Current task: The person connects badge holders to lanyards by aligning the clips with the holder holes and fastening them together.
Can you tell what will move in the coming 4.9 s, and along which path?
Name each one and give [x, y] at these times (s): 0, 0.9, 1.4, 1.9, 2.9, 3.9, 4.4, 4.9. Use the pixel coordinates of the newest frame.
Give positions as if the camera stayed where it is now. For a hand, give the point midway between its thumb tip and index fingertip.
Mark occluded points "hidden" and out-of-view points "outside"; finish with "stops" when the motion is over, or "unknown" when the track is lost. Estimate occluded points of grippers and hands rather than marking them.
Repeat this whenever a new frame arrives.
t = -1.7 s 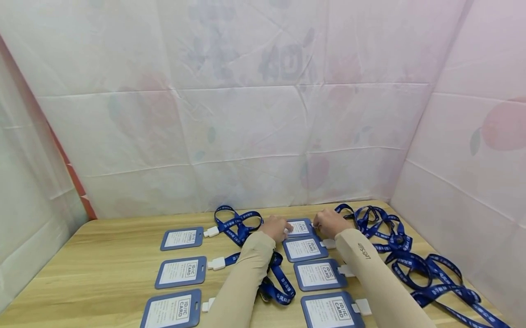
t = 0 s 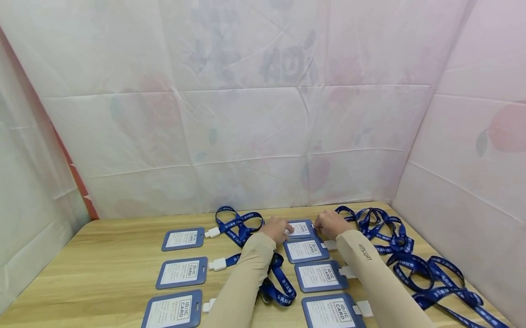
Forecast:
left hand: [299, 239] [300, 238] [300, 239] [300, 238] [300, 239] [299, 235] [297, 228] [295, 224]

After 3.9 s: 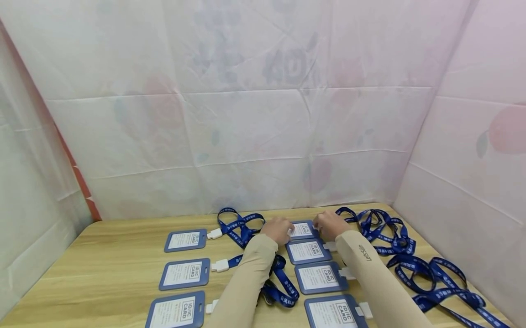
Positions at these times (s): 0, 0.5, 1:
left hand: [301, 237] [299, 229] [297, 225]

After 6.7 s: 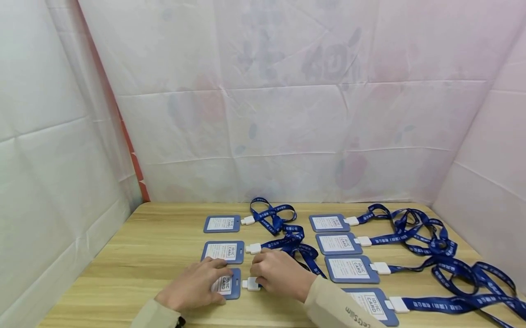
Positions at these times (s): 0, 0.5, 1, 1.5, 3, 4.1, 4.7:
right hand: [261, 282] [255, 292] [256, 290] [254, 289] [253, 287] [255, 290] [254, 292]

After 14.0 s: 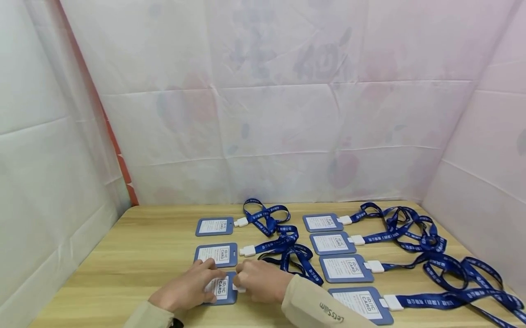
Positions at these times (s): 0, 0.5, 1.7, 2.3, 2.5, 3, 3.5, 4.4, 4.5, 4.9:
blue lanyard with white clip: [293, 267] [294, 267] [276, 279] stops
left hand: [230, 293] [229, 283] [224, 265] [226, 262] [225, 262] [224, 260] [228, 257] [229, 263] stops
right hand: [247, 294] [242, 287] [251, 260] [253, 255] [253, 253] [252, 252] [254, 255] stops

